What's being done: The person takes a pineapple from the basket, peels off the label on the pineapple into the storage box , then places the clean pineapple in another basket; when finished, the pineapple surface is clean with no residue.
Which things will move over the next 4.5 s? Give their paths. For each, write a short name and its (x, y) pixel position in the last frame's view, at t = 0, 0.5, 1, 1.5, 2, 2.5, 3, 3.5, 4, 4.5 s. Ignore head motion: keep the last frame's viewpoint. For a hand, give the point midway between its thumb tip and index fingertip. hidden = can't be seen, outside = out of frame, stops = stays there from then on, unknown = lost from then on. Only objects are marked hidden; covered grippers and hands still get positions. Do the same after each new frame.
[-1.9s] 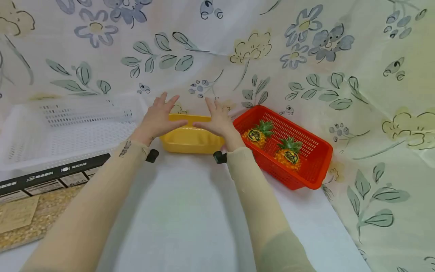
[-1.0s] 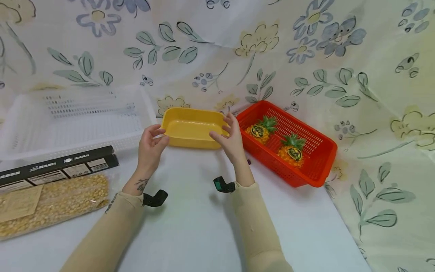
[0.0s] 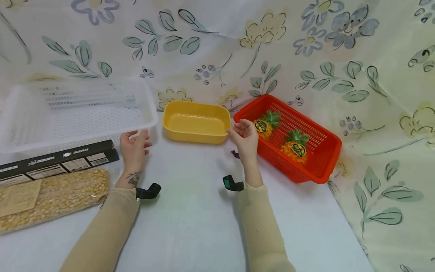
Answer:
small pineapple: (295, 148) (295, 148) (295, 148) (295, 148) (301, 142) (299, 140) (301, 137) (300, 120) (258, 113) (205, 144)
left hand: (139, 130) (131, 128) (128, 127) (127, 128) (128, 129) (128, 129) (128, 127) (129, 129) stops
right hand: (234, 124) (255, 120) (301, 110) (310, 125) (293, 140) (291, 142) (294, 137) (294, 120) (253, 107) (204, 144)

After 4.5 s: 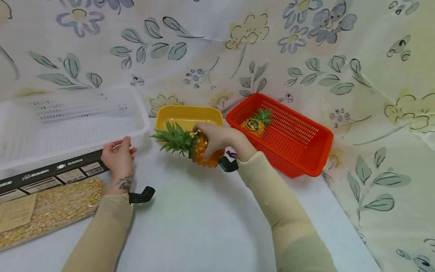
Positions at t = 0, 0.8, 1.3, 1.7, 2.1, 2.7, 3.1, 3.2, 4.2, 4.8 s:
small pineapple: (195, 145) (185, 164) (187, 163) (188, 162) (189, 161) (186, 158) stops
round black and gold label: hidden hidden hidden (198, 152) (198, 152) (198, 152) (198, 152) (196, 149) (197, 148) (206, 122)
left hand: (123, 138) (123, 138) (159, 145) (166, 156) (167, 159) (162, 152) stops
right hand: (197, 146) (188, 163) (187, 161) (189, 156) (202, 155) (199, 154) (199, 148) (200, 143) (200, 145) (209, 129)

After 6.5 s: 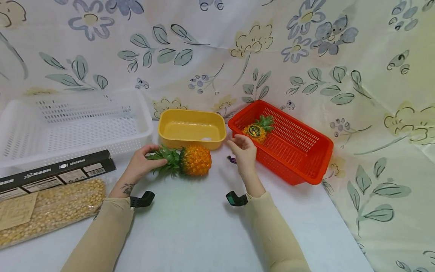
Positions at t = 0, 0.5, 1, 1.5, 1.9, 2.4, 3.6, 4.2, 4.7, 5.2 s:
small pineapple: (188, 161) (188, 161) (188, 161) (192, 161) (182, 159) (183, 159) (176, 178) (175, 178) (174, 180) (169, 176)
left hand: (162, 156) (163, 155) (163, 154) (175, 145) (208, 152) (205, 159) (179, 184) (172, 179) (171, 181) (165, 179)
right hand: (230, 138) (246, 149) (263, 150) stops

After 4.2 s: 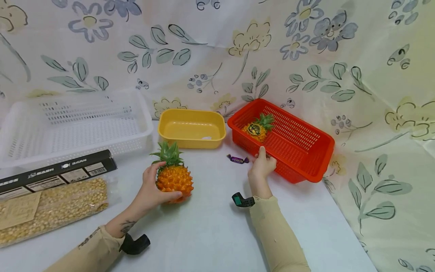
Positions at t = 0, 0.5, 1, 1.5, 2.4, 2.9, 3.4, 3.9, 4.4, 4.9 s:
small pineapple: (174, 177) (173, 178) (167, 175) (165, 153) (126, 106) (124, 119) (122, 124) stops
left hand: (171, 178) (171, 180) (164, 177) (159, 153) (125, 98) (124, 106) (130, 97) (141, 117) (151, 141) (141, 139)

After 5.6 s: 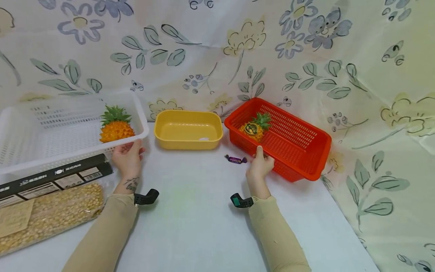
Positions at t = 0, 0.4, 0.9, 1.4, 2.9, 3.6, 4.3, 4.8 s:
small pineapple: (254, 128) (254, 128) (254, 128) (254, 128) (252, 125) (251, 125) (251, 118) (243, 109)
right hand: (262, 148) (243, 147) (248, 104) (267, 102) (255, 122) (249, 123) (256, 111) (244, 105)

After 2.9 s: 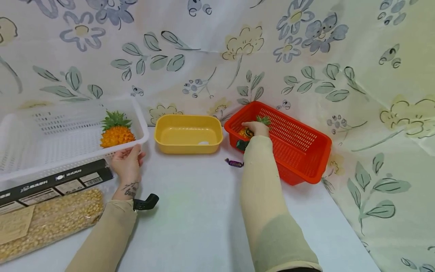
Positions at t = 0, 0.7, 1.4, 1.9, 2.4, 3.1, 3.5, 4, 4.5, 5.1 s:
small pineapple: (251, 128) (251, 129) (251, 122) (242, 113) (204, 145) (189, 173) (189, 173) (190, 174) (190, 172) (188, 168)
left hand: (134, 143) (134, 143) (134, 143) (134, 143) (134, 144) (134, 145) (142, 146) (168, 162) (168, 168) (164, 162)
right hand: (254, 125) (249, 126) (256, 115) (243, 109) (205, 143) (190, 172) (187, 168) (187, 167) (205, 158) (203, 164)

